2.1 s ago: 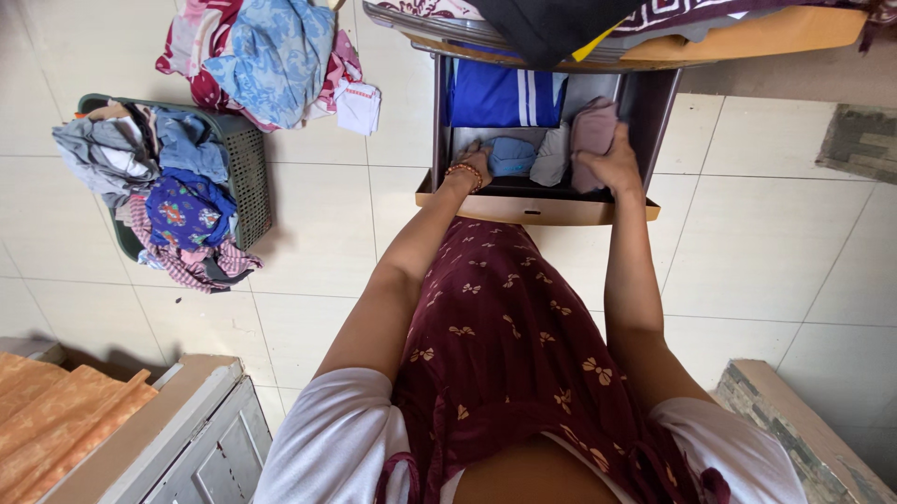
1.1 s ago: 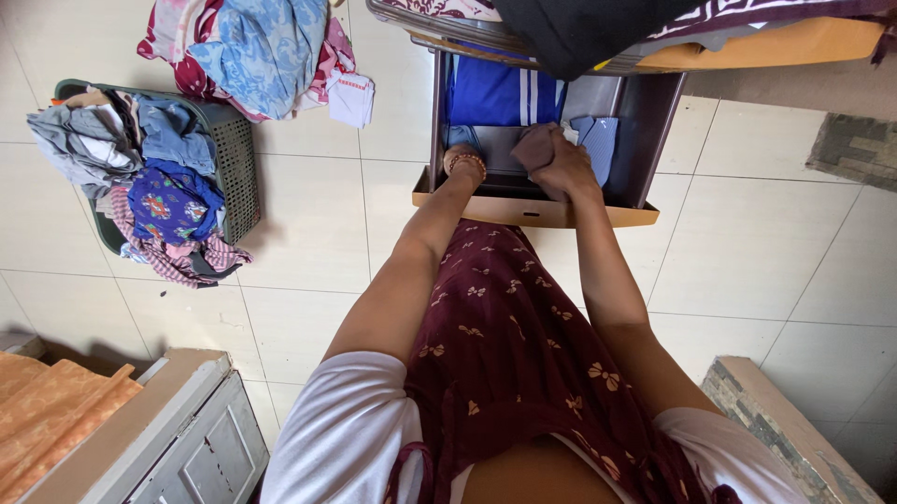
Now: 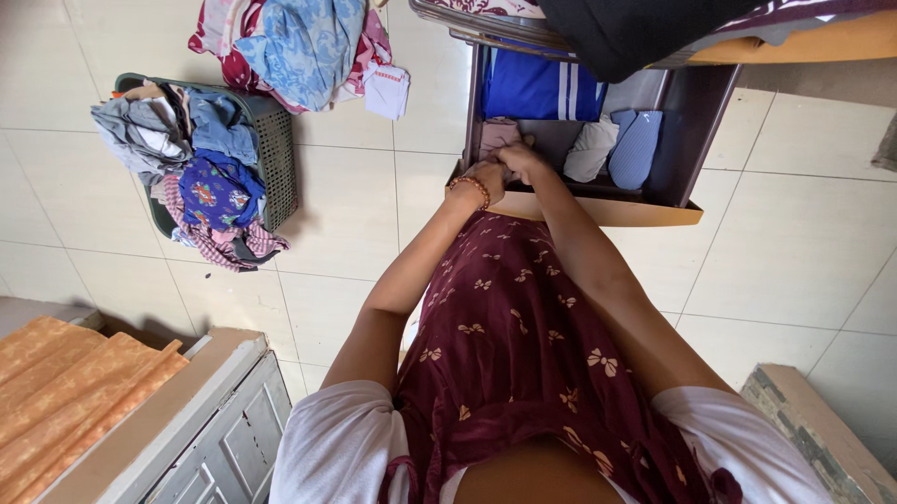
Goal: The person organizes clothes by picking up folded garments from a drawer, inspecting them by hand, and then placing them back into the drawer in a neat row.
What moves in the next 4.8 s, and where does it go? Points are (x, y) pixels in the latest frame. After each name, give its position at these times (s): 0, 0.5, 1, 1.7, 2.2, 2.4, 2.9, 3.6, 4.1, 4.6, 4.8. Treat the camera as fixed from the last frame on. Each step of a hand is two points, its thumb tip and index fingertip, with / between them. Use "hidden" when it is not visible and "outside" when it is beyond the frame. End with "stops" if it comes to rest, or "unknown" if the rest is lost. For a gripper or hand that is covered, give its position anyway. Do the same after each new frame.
dusty pink folded garment: (499, 140) (502, 139) (500, 140) (500, 143) (501, 142) (500, 144) (494, 140) (491, 145) (495, 148) (493, 158) (493, 165)
white rolled garment: (590, 148) (590, 148) (579, 149) (535, 151) (535, 152) (535, 152) (529, 150) hidden hidden hidden hidden
gray-blue folded garment: (634, 147) (634, 147) (634, 147) (634, 147) (634, 147) (634, 147) (609, 141) (521, 155) (529, 159) (525, 165) (526, 168)
left hand: (492, 185)/(499, 182) (504, 178)/(512, 172) (497, 179)/(510, 163) (499, 181)/(513, 165) (500, 182)/(513, 164) (501, 181)/(512, 163) (495, 178)/(506, 165) (495, 179)/(506, 158) (496, 187)/(515, 163) (498, 190)/(514, 170) (496, 188)/(509, 170)
right hand: (490, 151)/(492, 146) (545, 135)/(552, 124) (571, 151)/(620, 124) (542, 160)/(553, 120) (518, 146)/(548, 115) (544, 142)/(572, 126) (592, 156)/(630, 123) (508, 150)/(543, 116) (521, 166)/(547, 136) (513, 173)/(548, 133) (523, 185)/(553, 147)

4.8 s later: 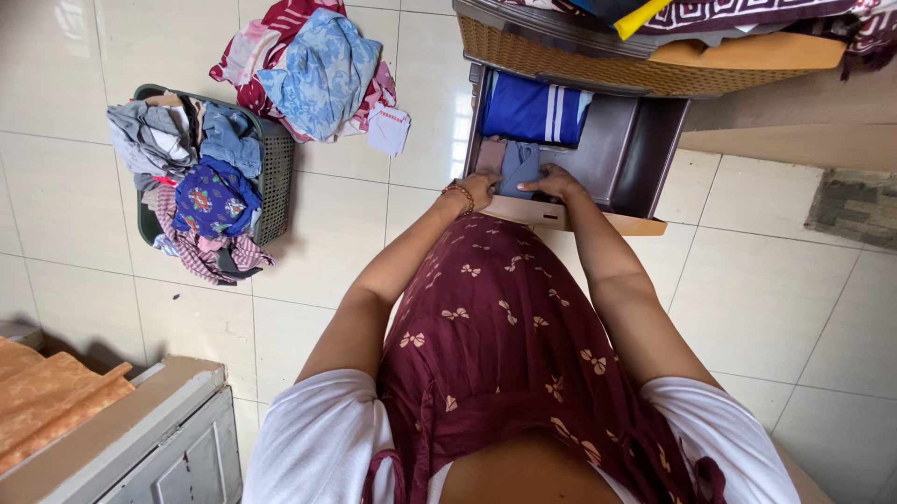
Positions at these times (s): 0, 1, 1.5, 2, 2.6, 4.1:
black folded garment with patterned edge: (610, 7) outside outside (630, 4) (566, 120) (636, 148)
left hand: (490, 189)/(502, 177) (521, 114)/(540, 80) (504, 86)/(519, 53) outside (496, 129)/(498, 77) (547, 141)/(554, 106)
right hand: (514, 187)/(542, 161) outside unknown

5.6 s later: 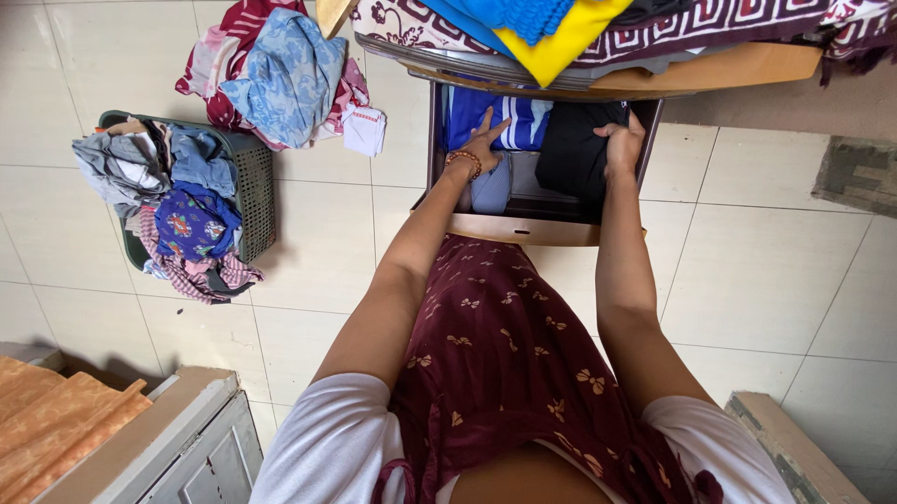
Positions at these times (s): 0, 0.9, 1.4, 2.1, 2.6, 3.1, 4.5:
black folded garment with patterned edge: (577, 148) (588, 137) (601, 139) (586, 125) (581, 115) (587, 121) (597, 109)
left hand: (501, 160)/(511, 120) (556, 178)/(557, 124) (545, 154)/(551, 152) (556, 149)/(538, 130) (569, 153)/(554, 140) (581, 160)/(535, 140) (560, 150)/(553, 142)
right hand: (605, 131)/(612, 97) (572, 134)/(593, 107) (597, 164)/(602, 139) (578, 136)/(623, 117) (593, 112)/(612, 103) (598, 71)/(606, 71) (573, 143)/(603, 101)

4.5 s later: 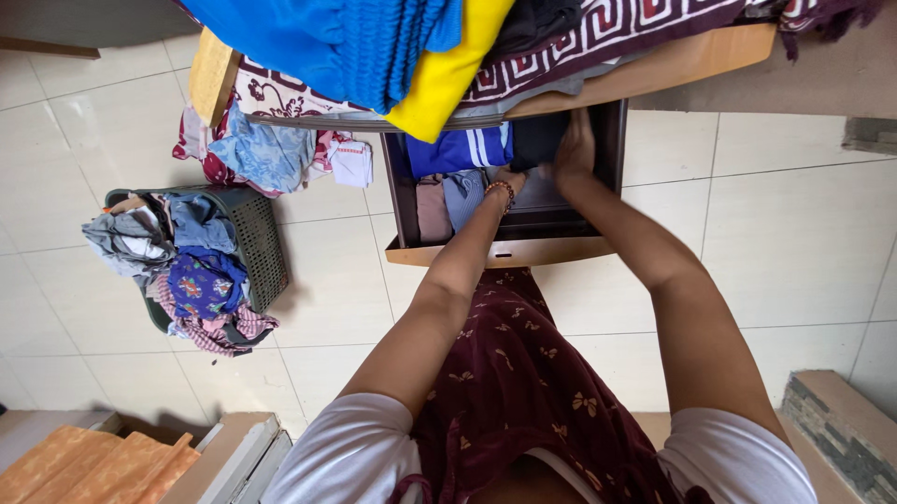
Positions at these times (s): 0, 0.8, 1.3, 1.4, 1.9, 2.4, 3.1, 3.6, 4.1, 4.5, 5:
black folded garment with patterned edge: (538, 141) (482, 249) stops
blue and yellow folded sportswear: (392, 56) (392, 56) (392, 56) (392, 56) outside (399, 57) (384, 126) (295, 81) (277, 81) (262, 103) (249, 83)
left hand: (534, 167)/(527, 159) (483, 236)/(485, 218) (406, 213)/(413, 191) (401, 209)/(407, 186) (376, 203)/(384, 181) (355, 190)/(364, 165) (428, 270)/(256, 218) (197, 131)/(63, 101) (68, 126)/outside (35, 157)/outside (6, 159)/outside
right hand: (542, 161)/(566, 115) (507, 232)/(524, 211) (464, 141)/(479, 99) (445, 82)/(487, 25) outside (405, 104)/outside (364, 228)/(454, 129) (310, 282)/(268, 180) unknown

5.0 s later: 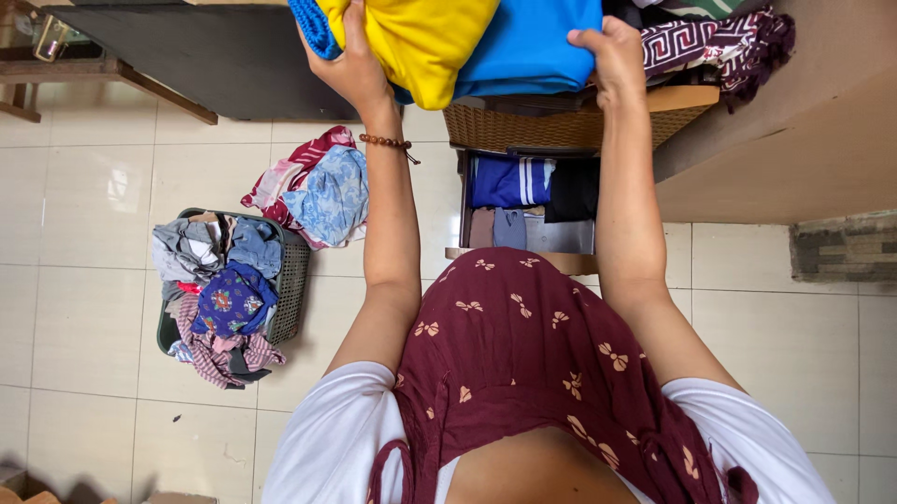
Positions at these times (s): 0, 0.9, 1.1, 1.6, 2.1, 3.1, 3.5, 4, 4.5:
blue and yellow folded sportswear: (455, 45) (426, 129) (438, 163) (485, 195) (514, 218) (521, 223) (560, 210) (575, 195) (568, 170)
left hand: (351, 7)/outside (404, 185)/(381, 155) (371, 254)/(404, 189) (422, 219)/(412, 198) (426, 233)/(421, 215) (507, 229)/(489, 231) (548, 226)/(545, 210) (560, 251)/(570, 237) (584, 225)/(600, 209)
right hand: (573, 34)/(584, 27) (474, 124)/(470, 93) (489, 160)/(482, 120) (550, 181)/(557, 187) (633, 192)/(630, 190) (500, 278)/(508, 229) (579, 227)/(580, 190) (599, 180)/(589, 156) (601, 155)/(602, 147)

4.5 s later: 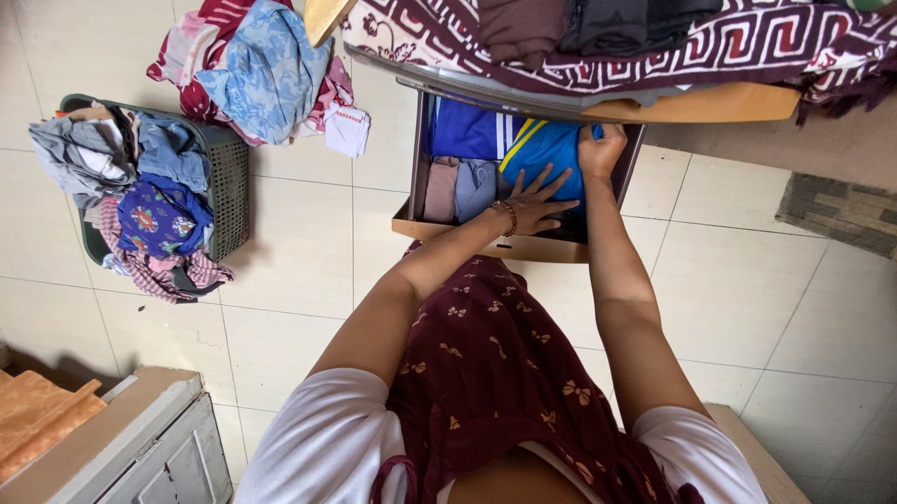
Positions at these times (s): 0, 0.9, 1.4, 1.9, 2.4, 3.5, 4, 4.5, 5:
blue and yellow folded sportswear: (544, 154) (534, 136) (560, 145) (568, 166) (574, 155) stops
dark brown rolled garment: (521, 28) (521, 28) (521, 28) (521, 28) (521, 28) hidden (567, 206) (540, 188) (531, 191)
left hand: (557, 230)/(577, 208) (544, 147)/(576, 135) (515, 158)/(555, 139) (468, 172)/(494, 146) (469, 242)/(474, 215) (421, 200)/(430, 172) (457, 205)/(463, 192) (502, 219)/(510, 210) (505, 218)/(507, 204)
right hand: (588, 124)/(591, 113) (580, 124)/(580, 114) (560, 116)/(579, 105) (525, 177)/(571, 134) (606, 168)/(607, 161) unknown

